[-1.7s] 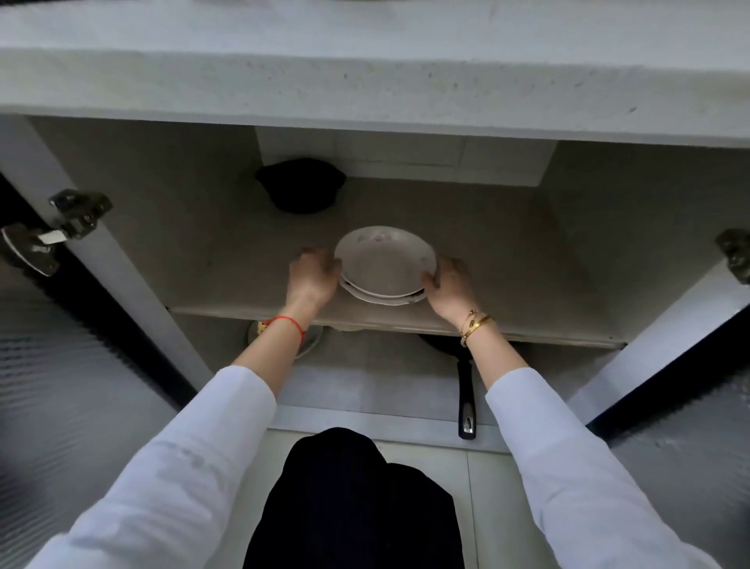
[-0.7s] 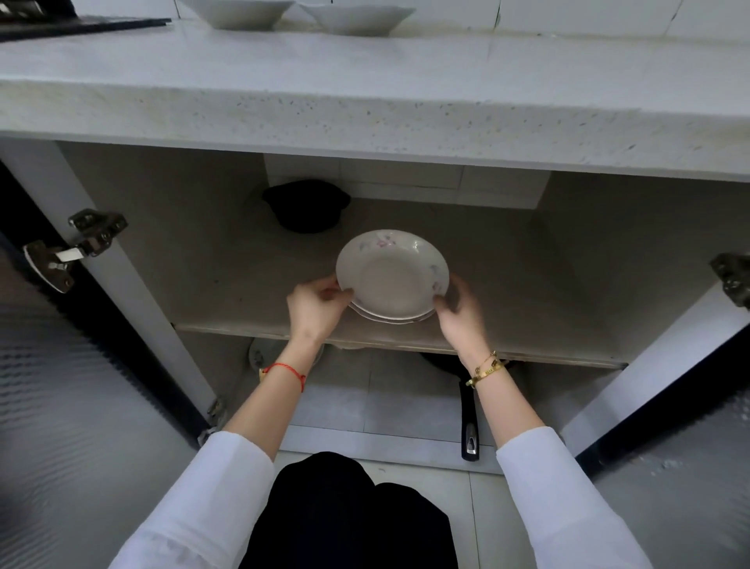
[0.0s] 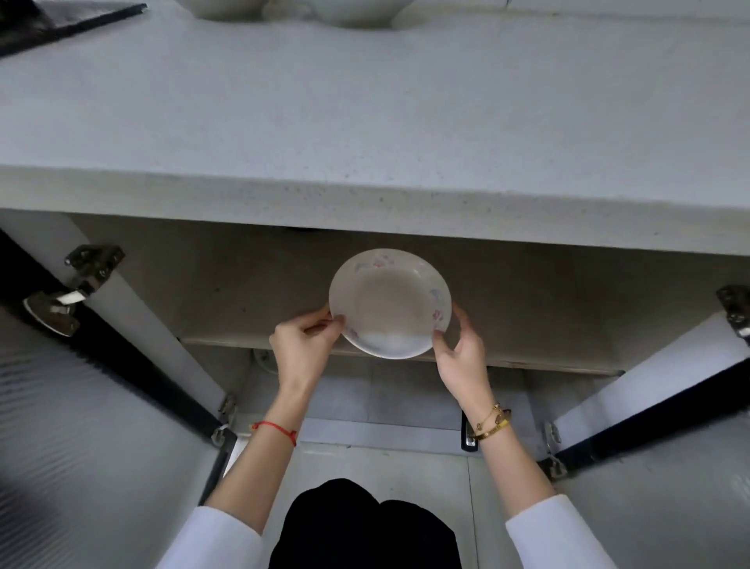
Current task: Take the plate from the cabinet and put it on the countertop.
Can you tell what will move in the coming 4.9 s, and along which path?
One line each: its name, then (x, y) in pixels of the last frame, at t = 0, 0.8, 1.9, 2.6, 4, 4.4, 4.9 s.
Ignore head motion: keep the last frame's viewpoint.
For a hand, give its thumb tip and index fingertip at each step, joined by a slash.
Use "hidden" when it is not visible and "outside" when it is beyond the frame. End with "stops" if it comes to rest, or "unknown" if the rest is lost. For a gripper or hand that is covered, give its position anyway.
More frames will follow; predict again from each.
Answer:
white plate with pink flowers: (390, 303) (430, 495) outside outside (498, 0) stops
left hand: (342, 318)/(333, 307) outside outside outside outside outside outside
right hand: (432, 330)/(445, 300) outside/(689, 488) outside outside outside outside outside

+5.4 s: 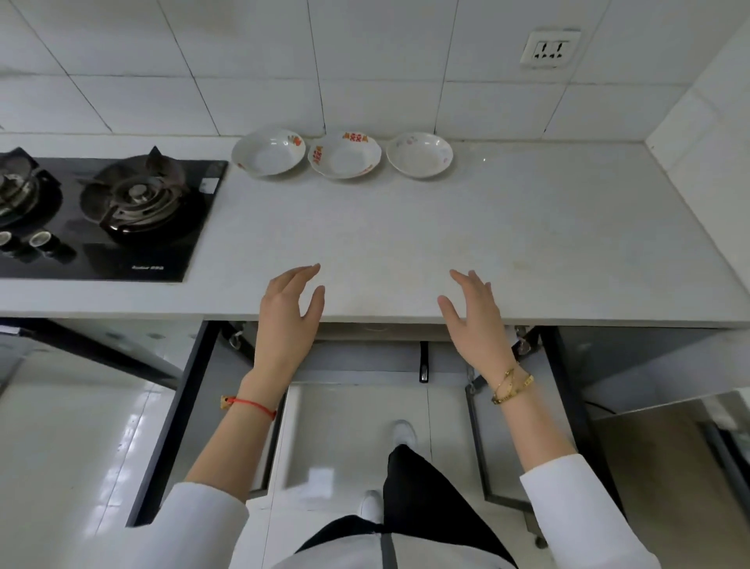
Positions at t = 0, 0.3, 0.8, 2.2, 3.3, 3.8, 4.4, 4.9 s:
scalloped plate with blue flowers: hidden (381, 330) (381, 330) (375, 306) (375, 353) (366, 365) (371, 385) (402, 344)
left hand: (318, 289)/(317, 265) (329, 320)/(331, 300) (354, 339)/(357, 328) (352, 311)/(348, 310) (352, 365)/(350, 355) (341, 384)/(337, 368) (330, 415)/(321, 389) (347, 367)/(345, 334)
right hand: (443, 298)/(451, 271) (447, 329)/(452, 307) (439, 341)/(437, 328) (398, 311)/(404, 307) (400, 360)/(400, 348) (395, 374)/(396, 361) (415, 401)/(419, 377) (457, 372)/(461, 343)

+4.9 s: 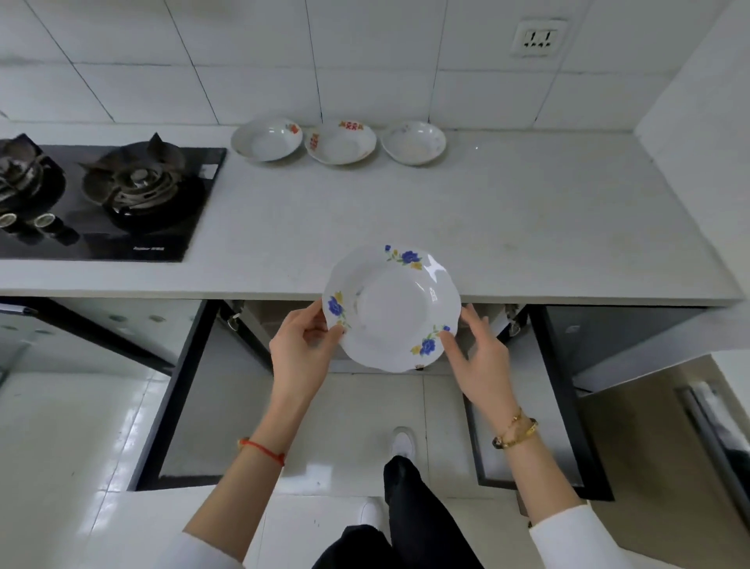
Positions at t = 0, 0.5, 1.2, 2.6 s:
scalloped plate with blue flowers: (391, 307) (446, 208) (491, 131) (484, 142)
left hand: (339, 328)/(337, 296) (403, 217)/(401, 196) (462, 145)/(455, 138) (466, 154)/(458, 140)
right hand: (443, 333)/(447, 307) (487, 230)/(490, 217) (524, 142)/(523, 136) (510, 152)/(512, 149)

